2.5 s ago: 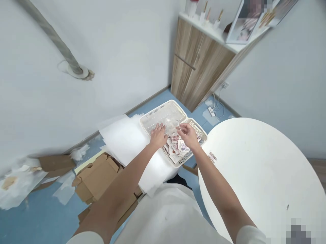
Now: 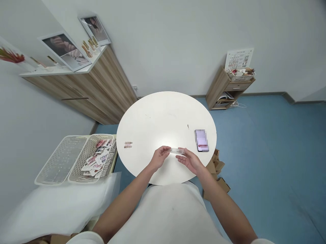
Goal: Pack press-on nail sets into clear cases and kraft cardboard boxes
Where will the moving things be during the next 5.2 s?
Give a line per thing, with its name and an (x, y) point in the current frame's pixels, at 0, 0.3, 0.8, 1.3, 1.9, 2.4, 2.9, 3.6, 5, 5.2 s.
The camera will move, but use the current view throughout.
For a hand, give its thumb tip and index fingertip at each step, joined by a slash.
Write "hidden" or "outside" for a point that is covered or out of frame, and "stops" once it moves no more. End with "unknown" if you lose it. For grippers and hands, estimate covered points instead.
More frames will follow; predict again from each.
left hand: (171, 152)/(172, 149) (169, 150)/(170, 146) (176, 161)/(171, 147) (177, 165)/(175, 148) (176, 161)/(173, 149) (175, 162)/(175, 159) (174, 161)/(173, 157) (171, 161)/(170, 154) (170, 165)/(167, 158) (169, 164)/(166, 159)
right hand: (186, 149)/(179, 149) (183, 155)/(183, 146) (186, 151)/(185, 147) (183, 165)/(182, 149) (186, 159)/(184, 148) (190, 143)/(184, 147) (190, 148)/(185, 147) (182, 163)/(182, 150) (181, 167)/(180, 155) (181, 166)/(182, 157)

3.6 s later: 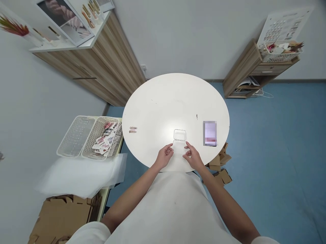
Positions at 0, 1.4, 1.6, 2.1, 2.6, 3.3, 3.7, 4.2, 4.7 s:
clear hinged plastic case: (179, 142) (177, 143) (177, 143) (179, 139) (181, 134) stops
white card of pink press-on nails: (133, 129) (133, 129) (133, 129) (133, 129) (133, 129) (133, 129) (133, 129) (133, 131) (138, 135)
left hand: (173, 152)/(173, 145) (173, 155)/(171, 147) (171, 154)/(169, 148) (174, 149)/(173, 143) (176, 147)/(175, 139) (163, 150)/(163, 144) (132, 139)/(130, 131) (133, 136)/(133, 127) (136, 140)/(137, 130)
right hand: (184, 155)/(186, 142) (183, 158)/(184, 146) (183, 157)/(185, 148) (184, 151)/(184, 144) (185, 147)/(186, 140) (185, 146)/(190, 138) (150, 142)/(152, 133) (137, 136)/(140, 127) (142, 141)/(143, 129)

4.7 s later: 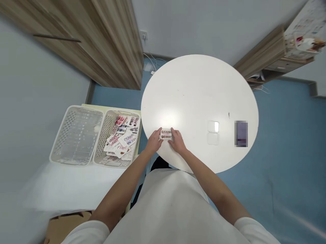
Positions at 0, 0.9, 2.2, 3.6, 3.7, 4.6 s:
clear hinged plastic case: (213, 133) (213, 133) (208, 138) (198, 166) (199, 166) (211, 163)
white card of pink press-on nails: (166, 134) (213, 138) (208, 143) (198, 167) (199, 167) (211, 164)
left hand: (162, 140)/(163, 128) (208, 144)/(209, 134) (204, 142)/(199, 137) (190, 163)/(189, 157) (191, 163)/(189, 157) (205, 166)/(201, 158)
right hand: (170, 141)/(171, 127) (214, 144)/(214, 134) (214, 148)/(212, 137) (212, 167)/(207, 158) (212, 168)/(206, 160) (222, 169)/(216, 157)

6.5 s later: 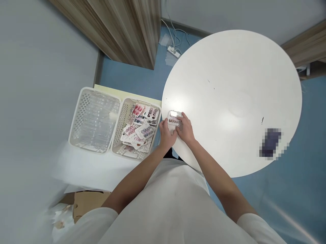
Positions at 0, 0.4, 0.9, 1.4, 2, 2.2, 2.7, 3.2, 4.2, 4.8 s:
white foam wrapping sheet: (99, 171) (99, 171) (99, 171) (99, 171) (99, 171) (99, 172) (84, 184) (78, 196) (208, 161) (235, 154)
left hand: (175, 130)/(168, 118) (175, 131)/(167, 118) (175, 136)/(166, 124) (172, 168)/(168, 161) (125, 172)/(124, 166) (127, 169)/(128, 166) (125, 170)/(129, 172) unknown
right hand: (179, 128)/(177, 119) (177, 127)/(177, 119) (179, 135)/(182, 122) (182, 162)/(175, 159) (137, 171)/(132, 157) (138, 174)/(131, 162) (121, 176)/(118, 165) (126, 172)/(117, 169) (224, 153)/(223, 140) (226, 155)/(231, 145)

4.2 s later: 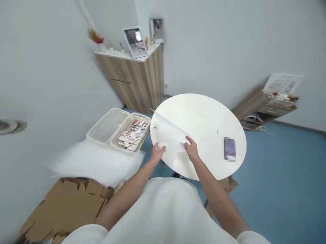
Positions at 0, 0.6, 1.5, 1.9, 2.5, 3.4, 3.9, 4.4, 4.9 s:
clear hinged plastic case: (156, 126) (156, 126) (156, 126) (158, 127) (179, 140) (191, 153) (191, 154) (189, 156) (191, 150)
white card of pink press-on nails: (156, 126) (156, 126) (156, 126) (158, 127) (179, 140) (191, 153) (191, 154) (189, 156) hidden
white foam wrapping sheet: (172, 141) (195, 145) (185, 133) (185, 133) (185, 133) (197, 142) (195, 140) (194, 137) (194, 134)
left hand: (165, 146)/(160, 141) (178, 153)/(176, 145) (166, 143)/(163, 136) (156, 134)/(154, 127) (174, 146)/(175, 140) (181, 162)/(188, 155) (184, 167)/(189, 156) (182, 159)/(188, 157) (188, 151)/(189, 150)
right hand: (187, 143)/(187, 137) (199, 159)/(201, 150) (174, 142)/(176, 137) unknown

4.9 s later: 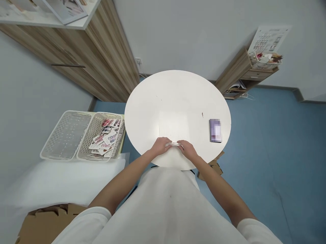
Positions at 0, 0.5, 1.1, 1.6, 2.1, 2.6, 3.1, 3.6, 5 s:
clear hinged plastic case: (174, 144) (173, 142) (175, 139) (172, 150) (170, 146) (172, 143) (172, 143) (171, 145) (162, 146)
white foam wrapping sheet: (174, 129) (174, 126) (173, 126) (172, 135) (170, 139) (171, 138) (171, 138) (168, 140) (162, 142)
left hand: (172, 146)/(173, 143) (177, 149)/(182, 146) (174, 146)/(174, 135) (170, 157)/(172, 147) (164, 146)/(165, 146) (159, 142)/(157, 143) (169, 151)/(174, 144) (168, 156)/(174, 147) (156, 148)/(153, 148)
right hand: (179, 147)/(176, 143) (178, 137)/(179, 138) (176, 139)/(175, 132) (174, 156)/(172, 149) (175, 146)/(174, 144) (181, 142)/(179, 140) (181, 145)/(187, 139) (181, 145)/(181, 145) (169, 150)/(168, 143)

